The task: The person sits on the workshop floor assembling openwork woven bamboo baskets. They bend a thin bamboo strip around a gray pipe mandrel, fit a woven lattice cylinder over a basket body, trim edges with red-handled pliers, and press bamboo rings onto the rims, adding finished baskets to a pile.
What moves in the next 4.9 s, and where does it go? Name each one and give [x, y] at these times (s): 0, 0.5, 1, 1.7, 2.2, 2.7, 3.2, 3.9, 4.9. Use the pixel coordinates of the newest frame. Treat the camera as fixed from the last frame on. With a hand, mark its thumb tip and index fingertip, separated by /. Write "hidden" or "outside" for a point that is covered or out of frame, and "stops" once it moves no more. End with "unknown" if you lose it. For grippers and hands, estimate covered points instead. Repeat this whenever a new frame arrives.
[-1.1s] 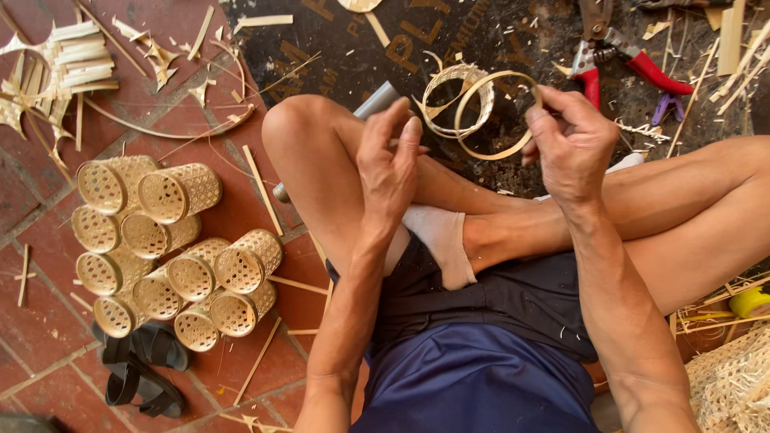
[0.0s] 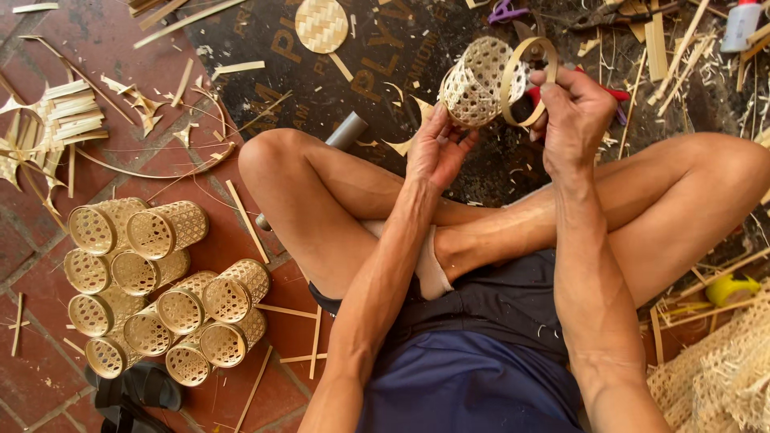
thin bamboo ring: [529, 82] [499, 110] [494, 140] [459, 108] [456, 112] [454, 115] [452, 119] [455, 132] [494, 200]
woven bamboo lattice cylinder: [481, 82] [489, 120] [493, 140] [458, 103] [455, 106] [456, 110] [452, 111] [447, 123] [490, 188]
left hand: [442, 100]/[451, 90] [461, 143]/[448, 136] [469, 146]/[458, 126] [439, 105]/[429, 82] [437, 91]/[435, 91] [424, 88]/[422, 73] [438, 137]/[447, 116] [442, 143]/[442, 134] [474, 212]/[476, 196]
right hand: [547, 86]/[540, 77] [536, 103]/[530, 91] [530, 133]/[530, 120] [473, 70]/[483, 67] [462, 71]/[469, 78] [486, 63]/[482, 65] [467, 130]/[463, 132] [448, 148]/[464, 127] [505, 223]/[513, 201]

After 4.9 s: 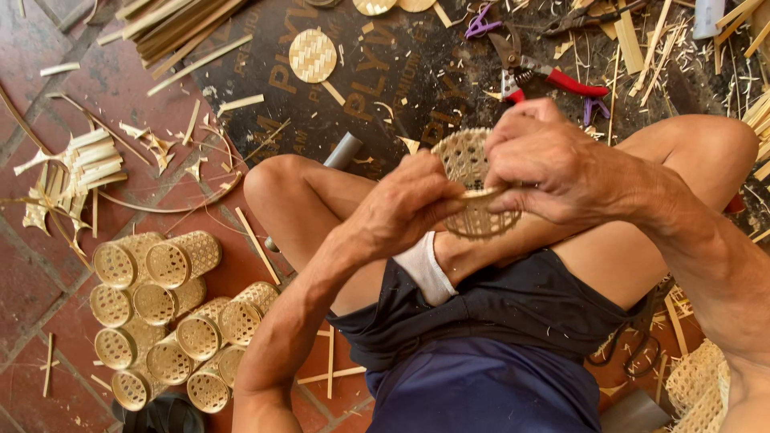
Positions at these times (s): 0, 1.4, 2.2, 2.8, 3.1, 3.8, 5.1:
thin bamboo ring: [479, 194] [471, 134] [443, 125] [445, 130] [438, 119] stops
woven bamboo lattice cylinder: [474, 183] [476, 141] [442, 125] [443, 129] [436, 118] stops
left hand: [463, 208]/[463, 192] [462, 187]/[481, 175] [431, 171]/[450, 153] [427, 169]/[441, 159] [422, 153]/[434, 138] [367, 120]/[359, 108] [363, 118]/[368, 103]
right hand: [495, 216]/[498, 194] [508, 133]/[507, 121] [463, 154]/[472, 161] [456, 159]/[466, 169] [452, 146]/[454, 130] [495, 100]/[493, 101] [509, 86]/[505, 87]

